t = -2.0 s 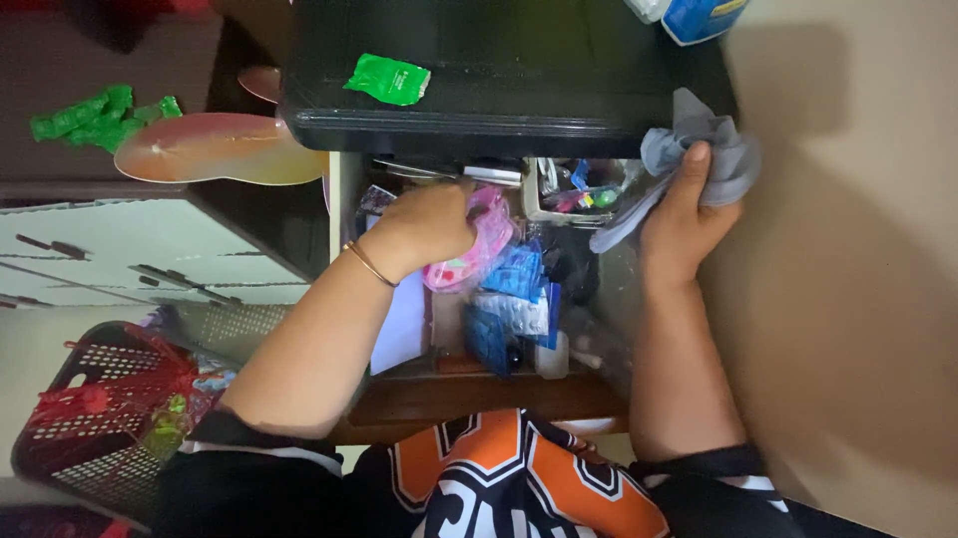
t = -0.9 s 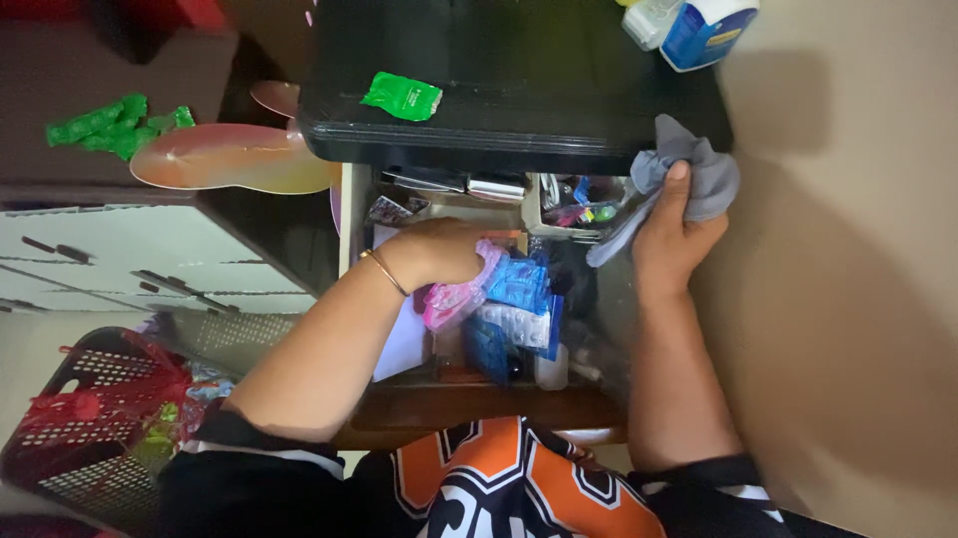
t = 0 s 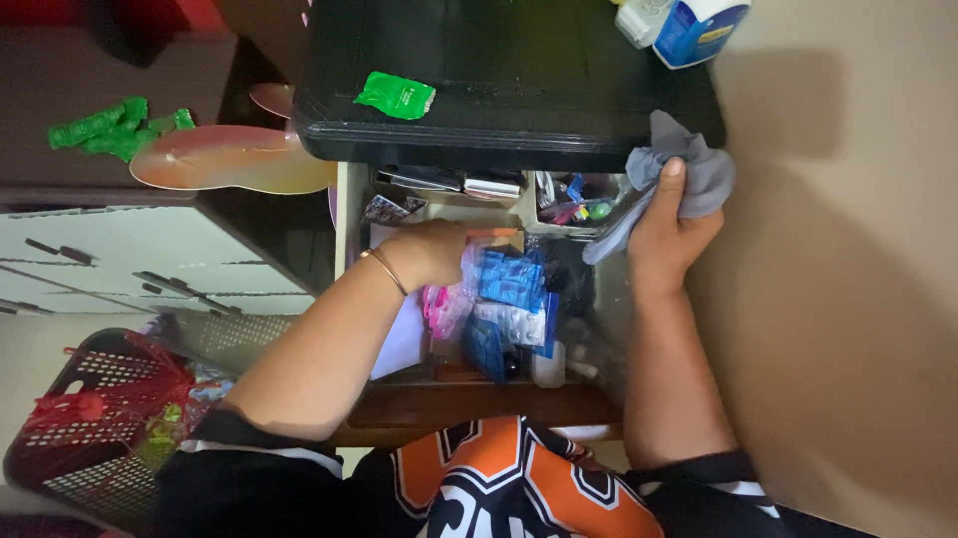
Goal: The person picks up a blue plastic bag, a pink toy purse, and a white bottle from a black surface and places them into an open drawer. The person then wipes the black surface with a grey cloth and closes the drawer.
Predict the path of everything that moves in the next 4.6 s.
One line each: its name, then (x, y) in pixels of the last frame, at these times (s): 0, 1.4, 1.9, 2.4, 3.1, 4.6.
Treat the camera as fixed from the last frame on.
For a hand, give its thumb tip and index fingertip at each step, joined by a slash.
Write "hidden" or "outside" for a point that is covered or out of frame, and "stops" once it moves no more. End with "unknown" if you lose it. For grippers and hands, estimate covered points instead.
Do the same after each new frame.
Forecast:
pink plastic pouch: (449, 302) hidden (443, 262) stops
grey cloth: (674, 176) (688, 186) (706, 171) (626, 191) (628, 189) (663, 205)
white bottle with blue label: (699, 28) (719, 5) (708, 61) (589, 206) (588, 221) (588, 230)
left hand: (447, 281)/(451, 262) (714, 27)/outside (681, 116)/(660, 84) (575, 216)/(572, 176) (611, 284)/(592, 204) (574, 235)/(581, 205)
right hand: (669, 156)/(666, 150) (715, 174)/(679, 167) (662, 201)/(703, 178) (637, 183)/(616, 178) (652, 184)/(613, 185) (701, 164)/(652, 169)

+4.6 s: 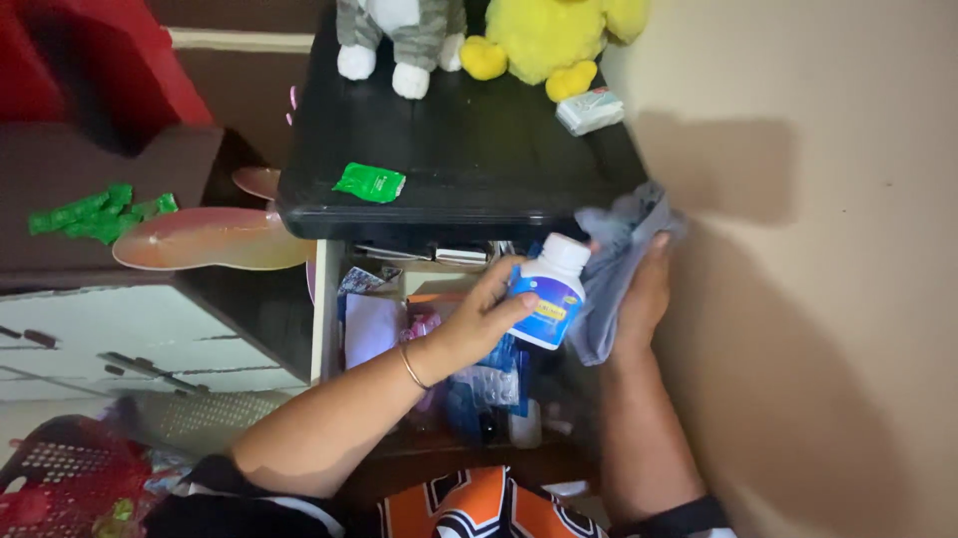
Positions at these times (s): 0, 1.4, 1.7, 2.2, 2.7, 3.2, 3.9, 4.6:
grey cloth: (614, 269) (594, 274) (572, 278) (593, 269) (549, 322) (552, 319) (567, 306) (553, 333)
white bottle with blue label: (548, 294) (537, 287) (530, 308) (525, 277) (516, 246) (539, 239) (526, 259) (526, 259)
left hand: (537, 299)/(542, 272) (513, 267)/(512, 247) (516, 273)/(520, 257) (510, 283)/(501, 231) (506, 267)/(461, 205) (494, 265)/(461, 193) (518, 294)/(481, 231) (521, 296)/(464, 203)
right hand: (641, 234)/(601, 238) (616, 245)/(589, 216) (583, 277)/(567, 239) (614, 237)/(622, 230) (542, 283)/(537, 246) (557, 270)/(554, 258) (625, 242)/(564, 243) (542, 282)/(541, 260)

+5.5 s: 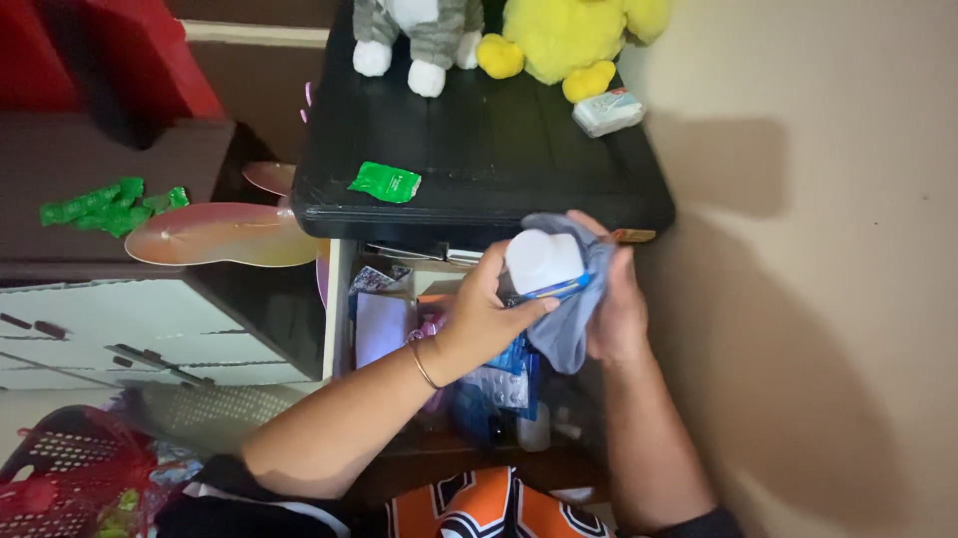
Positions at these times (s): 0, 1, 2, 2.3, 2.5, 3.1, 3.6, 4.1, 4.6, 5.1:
grey cloth: (573, 306) (601, 281) (611, 276) (611, 278) (610, 275) (607, 272) (609, 271) (609, 273) (606, 272) (615, 270)
white bottle with blue label: (545, 266) (548, 301) (533, 271) (497, 304) (475, 347) (460, 419) (464, 433) (461, 429) (459, 424) (456, 420)
left hand: (552, 301)/(524, 244) (557, 339)/(548, 284) (529, 297)/(524, 245) (487, 331)/(516, 250) (455, 370)/(495, 313) (437, 410)/(469, 409) (456, 425)/(473, 421) (464, 399)/(465, 411) (458, 398)/(467, 401) (485, 425)/(500, 381)
right hand: (621, 241)/(572, 209) (575, 272)/(587, 253) (609, 238)/(607, 241) (626, 243)/(620, 243) (623, 243)/(621, 240) (615, 239)/(608, 244) (622, 242)/(619, 239) (618, 238)/(618, 242) (611, 235)/(615, 237) (646, 229)/(625, 242)

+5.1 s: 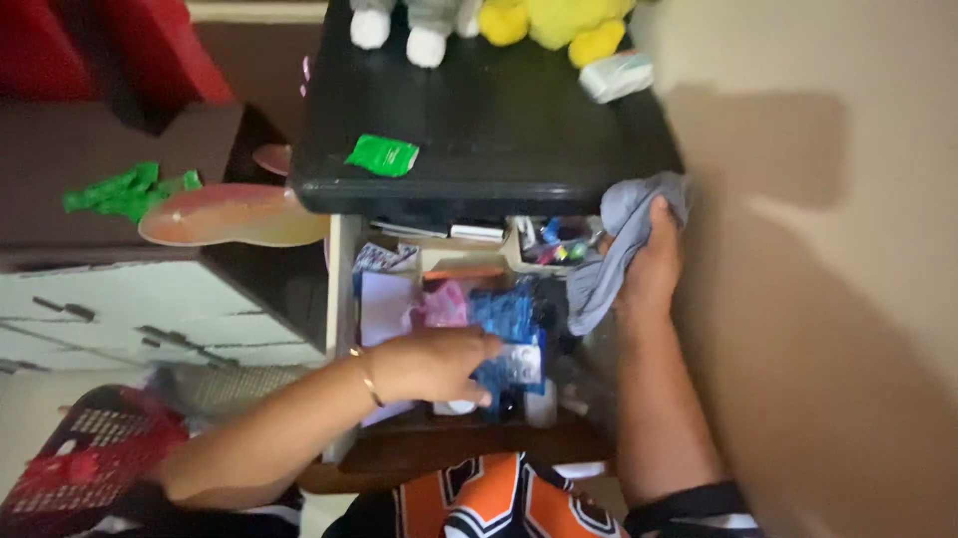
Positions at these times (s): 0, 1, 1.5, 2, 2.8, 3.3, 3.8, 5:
grey cloth: (618, 247) (638, 232) (556, 248) (608, 265) (612, 276) (614, 273) (572, 266) (551, 322)
small translucent plastic box: (617, 76) (643, 74) (534, 253) (551, 238) (569, 252) (547, 231) hidden (538, 264)
left hand: (483, 402)/(499, 359) (633, 125)/(613, 68) (537, 282)/(530, 229) (534, 276)/(516, 225) (521, 246)/(548, 269) (497, 235)/(550, 259) (537, 270)/(534, 272) (550, 302)/(534, 227)
right hand: (651, 202)/(629, 217) (700, 196)/(653, 203) (571, 249)/(574, 212) (632, 221)/(631, 203) (663, 225)/(634, 234) (669, 200)/(643, 219) (560, 271)/(602, 218) (562, 262)/(546, 225)

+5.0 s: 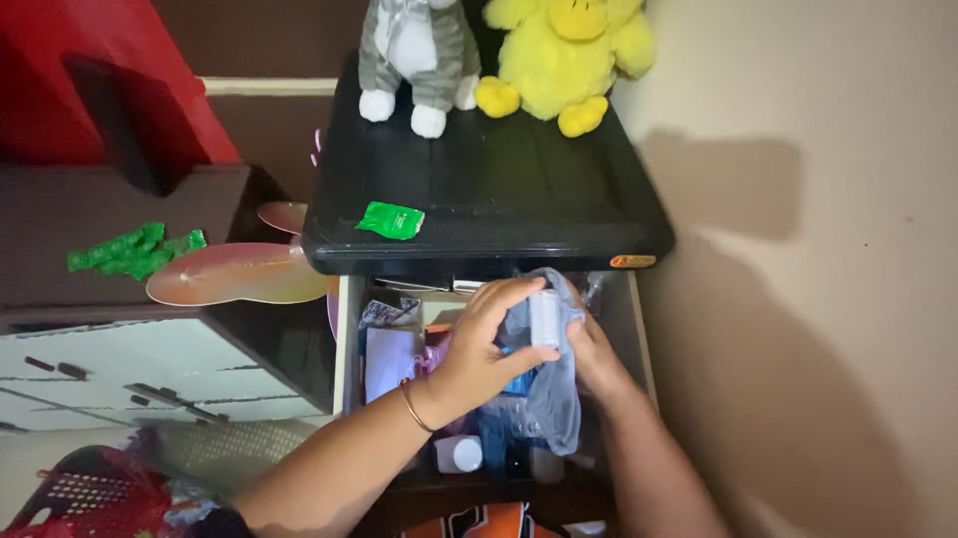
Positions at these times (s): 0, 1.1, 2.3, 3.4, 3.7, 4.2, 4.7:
grey cloth: (557, 374) (591, 348) (547, 336) (554, 350) (542, 339) (541, 330) (542, 314)
small translucent plastic box: (545, 320) (554, 313) (528, 320) (537, 334) (516, 336) (509, 322) (522, 338)
left hand: (558, 356)/(539, 284) (555, 347)/(531, 282) (543, 339)/(535, 276) (548, 360)/(546, 298) (540, 352)/(537, 290) (539, 350)/(517, 286) (510, 306)/(520, 274)
right hand: (565, 315)/(547, 278) (598, 278)/(589, 279) (543, 307)/(539, 264) (543, 294)/(522, 284) (527, 319)/(525, 269) (520, 322)/(528, 277) (514, 323)/(535, 264)

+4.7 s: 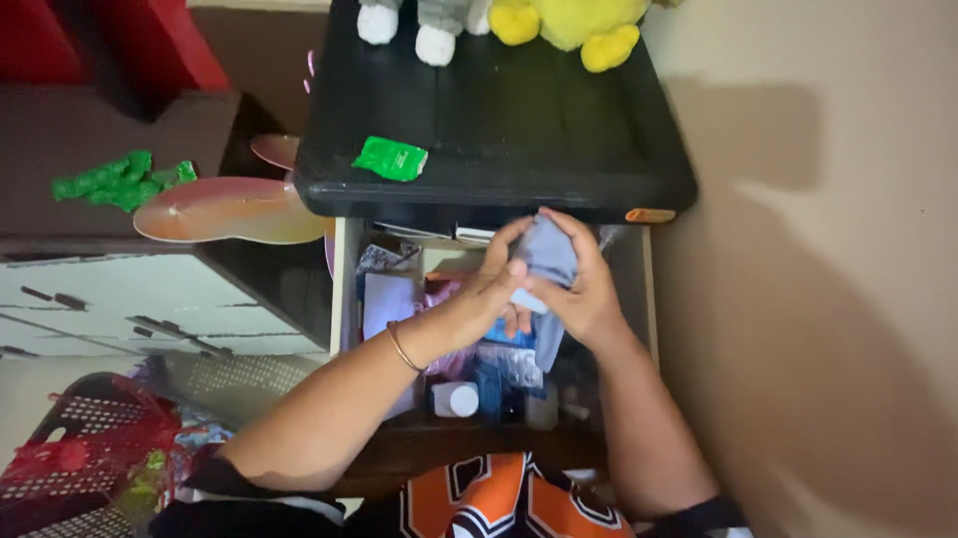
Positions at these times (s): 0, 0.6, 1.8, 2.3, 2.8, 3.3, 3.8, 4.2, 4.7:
grey cloth: (549, 272) (577, 282) (572, 293) (575, 288) (560, 284) (548, 288) (571, 316) (578, 313) (548, 316)
small translucent plastic box: (527, 296) (551, 277) (545, 275) (549, 298) (530, 260) (517, 272) (530, 286) (539, 299) (517, 312)
left hand: (517, 263)/(529, 229) (549, 332)/(545, 222) (543, 284)/(560, 267) (559, 315)/(564, 290) (531, 277)/(554, 272) (529, 246)/(550, 245) (542, 264)/(539, 245) (546, 266)/(525, 239) (530, 255)/(528, 237)
right hand: (520, 281)/(545, 219) (578, 236)/(572, 229) (571, 268)/(567, 220) (584, 252)/(581, 250) (548, 268)/(569, 211) (533, 293)/(556, 216) (570, 279)/(546, 235) (586, 252)/(571, 254) (532, 278)/(544, 246)

